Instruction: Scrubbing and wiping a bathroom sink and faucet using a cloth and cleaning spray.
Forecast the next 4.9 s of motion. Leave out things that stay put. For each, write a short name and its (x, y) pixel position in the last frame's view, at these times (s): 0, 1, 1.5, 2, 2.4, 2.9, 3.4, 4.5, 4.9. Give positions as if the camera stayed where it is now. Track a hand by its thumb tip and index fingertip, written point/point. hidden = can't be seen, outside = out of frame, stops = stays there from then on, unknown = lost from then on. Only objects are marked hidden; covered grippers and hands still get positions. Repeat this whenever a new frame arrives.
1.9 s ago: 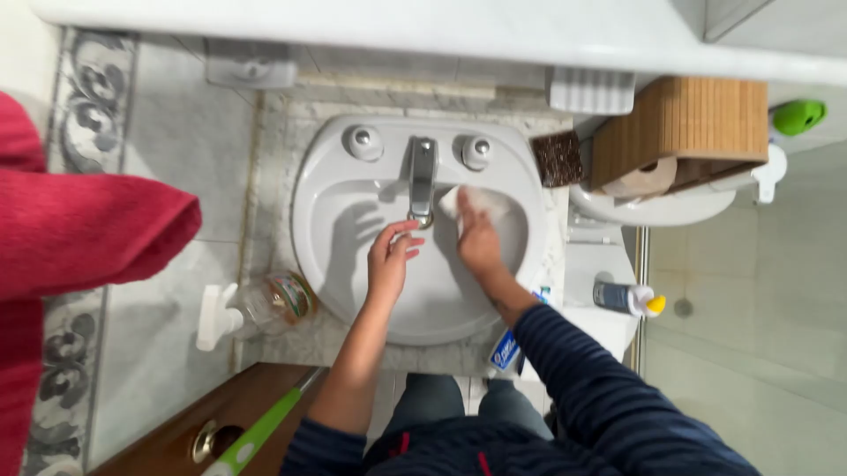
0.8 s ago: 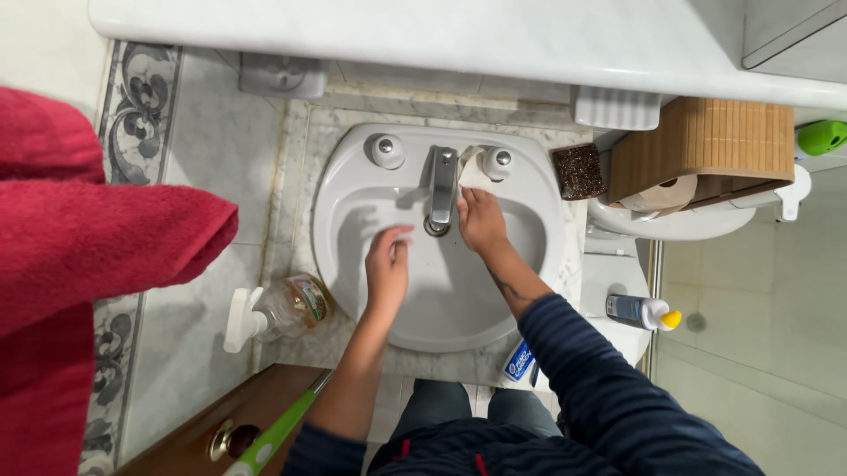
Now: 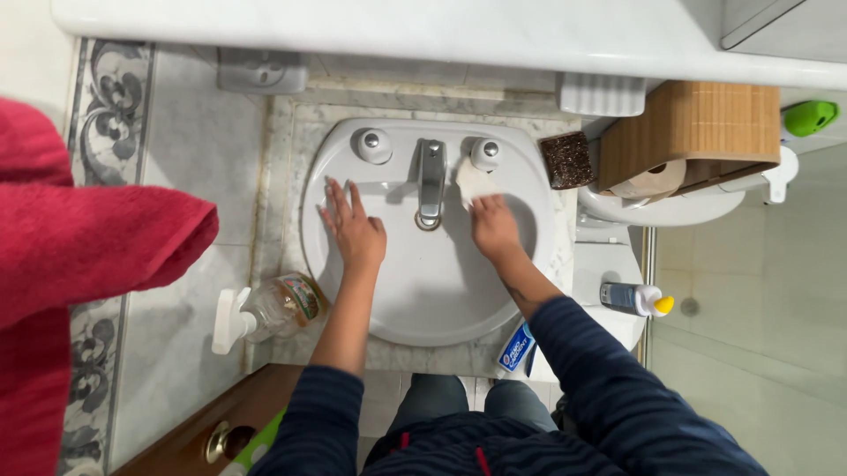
white cleaning cloth: (474, 181) (472, 125) (412, 121) (421, 118) (358, 114) (332, 116) (337, 123) (352, 164) (366, 165)
left hand: (370, 219)/(350, 183) (373, 230)/(383, 207) (364, 237)/(371, 215) (347, 237)/(355, 217) (350, 242)/(356, 220) (341, 254)/(345, 232) (330, 268)/(333, 246) (330, 269)/(324, 251) (345, 262)/(341, 243)
right hand: (474, 210)/(473, 203) (487, 143)/(468, 130) (422, 129)/(414, 121) (431, 127)/(427, 117) (373, 120)/(372, 122) (324, 151)/(317, 138) (326, 156)/(320, 136) (363, 196)/(355, 172) (376, 201)/(364, 176)

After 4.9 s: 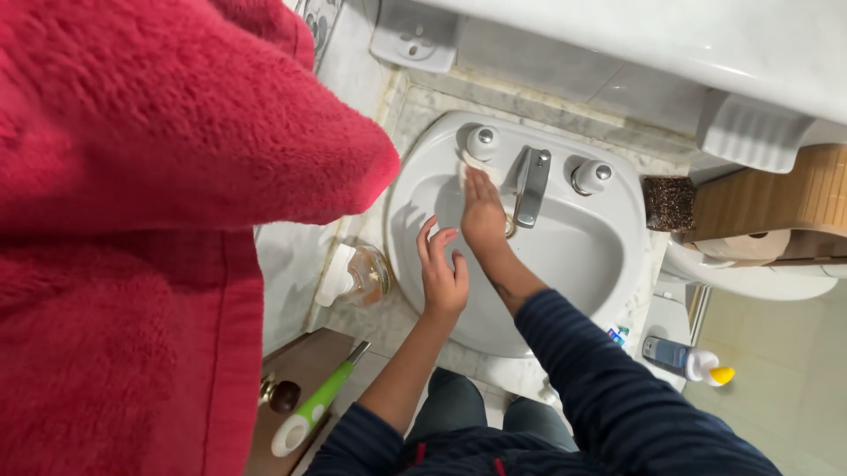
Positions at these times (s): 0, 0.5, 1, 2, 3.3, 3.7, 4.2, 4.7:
white cleaning cloth: (474, 164) (520, 151) (512, 157) (475, 120) (454, 186) (503, 205) (479, 130) (480, 135)
left hand: (452, 253)/(455, 234) (446, 254)/(448, 235) (450, 256)/(452, 236) (439, 257)/(442, 238) (447, 224)/(426, 182) (488, 192)/(475, 190) (509, 145)/(511, 116) (507, 168)/(514, 144)
right hand: (473, 200)/(469, 174) (483, 177)/(502, 151) (482, 190)/(488, 168) (462, 132)/(470, 135) (457, 177)/(456, 188) (534, 175)/(510, 189) (577, 210)/(558, 210) (579, 217)/(560, 213)

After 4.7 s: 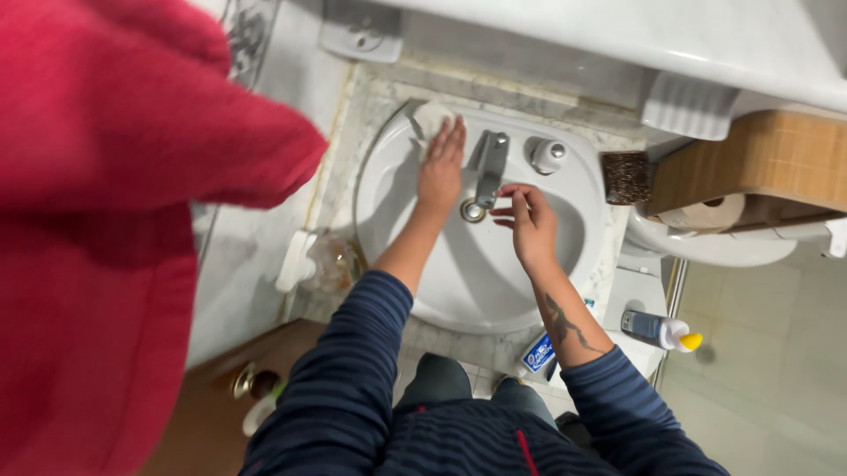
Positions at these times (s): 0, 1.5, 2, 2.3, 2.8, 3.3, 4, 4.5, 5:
white cleaning cloth: (431, 122) (407, 308) (402, 282) (417, 266) (421, 259) (373, 268) (391, 266) (402, 264) (359, 171)
clear spray bottle with white trigger: (326, 263) (467, 267) (503, 283) (513, 291) (530, 326) (465, 301) (323, 232) (306, 260) (325, 267)
left hand: (460, 152)/(464, 128) (391, 291)/(394, 292) (379, 272)/(379, 273) (402, 249)/(393, 252) (404, 244)/(397, 245) (350, 263)/(346, 266) (376, 299)/(378, 284) (378, 270)/(378, 260) (393, 183)/(379, 167)
right hand: (520, 193)/(503, 192) (447, 214)/(458, 220) (501, 233)/(507, 228) (529, 235)/(536, 243) (545, 268)/(557, 274) (461, 258)/(475, 246) (290, 221)/(309, 181) (270, 259)/(292, 227) (313, 295)/(330, 223)

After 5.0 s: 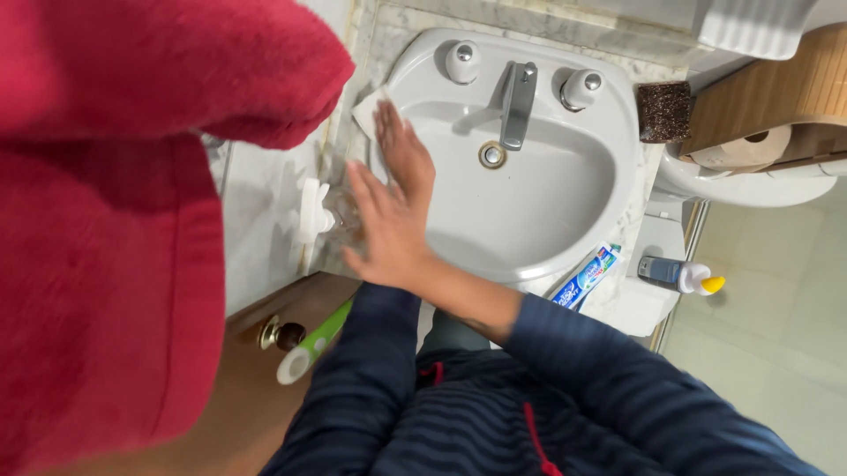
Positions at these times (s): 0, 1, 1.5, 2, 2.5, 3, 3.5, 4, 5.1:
white cleaning cloth: (372, 111) (481, 84) (499, 58) (485, 100) (550, 62) (568, 61) (590, 60) (633, 99) (614, 75)
brown speckled square holder: (664, 111) (664, 111) (664, 111) (664, 111) (664, 111) (664, 111) (664, 111) (683, 125) hidden
left hand: (409, 124)/(393, 106) (496, 104)/(509, 79) (492, 94)/(516, 58) (469, 100)/(464, 86) (557, 65)/(550, 58) (586, 53)/(594, 56) (634, 40)/(633, 21) (640, 124)/(654, 104) (632, 100)/(641, 73)
right hand: (337, 242)/(351, 165) (581, 196)/(595, 170) (595, 205)/(599, 187) (634, 241)/(642, 214) (671, 255)/(674, 237) (688, 256)/(692, 238) (708, 261)/(705, 244) (725, 245)/(737, 220) (715, 262)/(716, 245)

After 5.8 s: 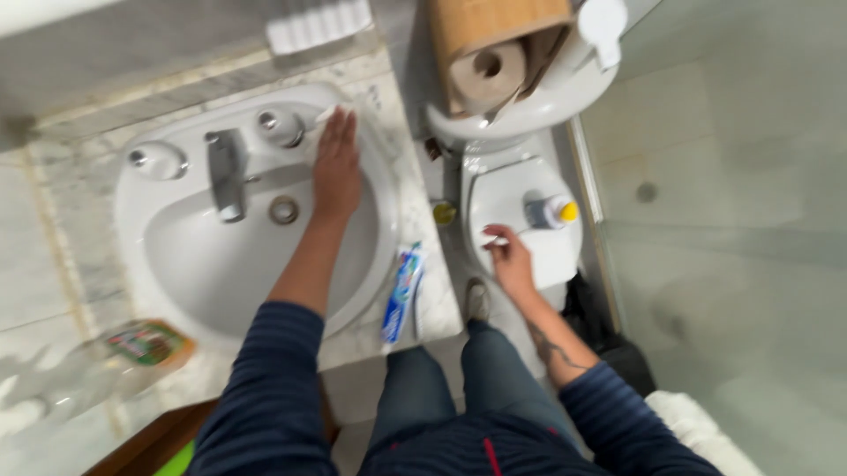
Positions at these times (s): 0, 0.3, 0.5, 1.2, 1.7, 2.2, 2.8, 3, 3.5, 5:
white cleaning cloth: (326, 122) (334, 131) (338, 128) (351, 151) (363, 159) (381, 154) (371, 155) (373, 156) (369, 154) (328, 153)
left hand: (352, 145)/(353, 117) (360, 146)/(355, 118) (362, 149)/(359, 122) (366, 169)/(367, 142) (374, 176)/(372, 146) (379, 174)/(376, 144) (377, 172)/(374, 142) (380, 173)/(376, 143) (377, 171)/(375, 142) (360, 168)/(363, 139)
right hand: (494, 245)/(488, 230) (480, 222)/(475, 209) (459, 211)/(455, 203) (427, 180)/(427, 171) (423, 179)/(431, 163) (415, 170)/(417, 152) (423, 163)/(423, 149) (427, 157)/(425, 147) (418, 158)/(421, 145) (409, 159)/(426, 119)

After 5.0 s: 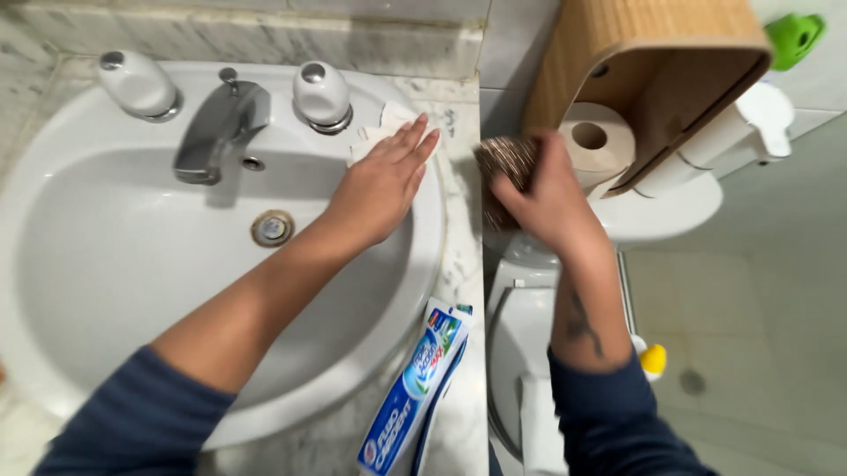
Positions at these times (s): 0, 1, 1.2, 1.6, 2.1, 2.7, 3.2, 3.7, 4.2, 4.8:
white cleaning cloth: (388, 132) (378, 301) (280, 374) (136, 296) (236, 332) (294, 236) (304, 229) (322, 286) (357, 232) (151, 293)
brown speckled square holder: (508, 172) (458, 115) stops
left hand: (422, 166)/(439, 134) (400, 365)/(422, 317) (328, 414)/(332, 360) (200, 315)/(190, 292) (237, 380)/(263, 347) (330, 275)/(329, 233) (327, 258)/(318, 218) (345, 324)/(359, 281) (409, 240)/(386, 207) (199, 320)/(189, 292)
right hand: (495, 173)/(529, 137) (554, 168)/(548, 122) (517, 213)/(509, 172) (394, 246)/(391, 205) (333, 266)/(346, 224) (299, 225)/(305, 193) (324, 225)/(329, 196) (343, 221)/(344, 198) (317, 211)/(322, 184) (306, 233)/(306, 209)

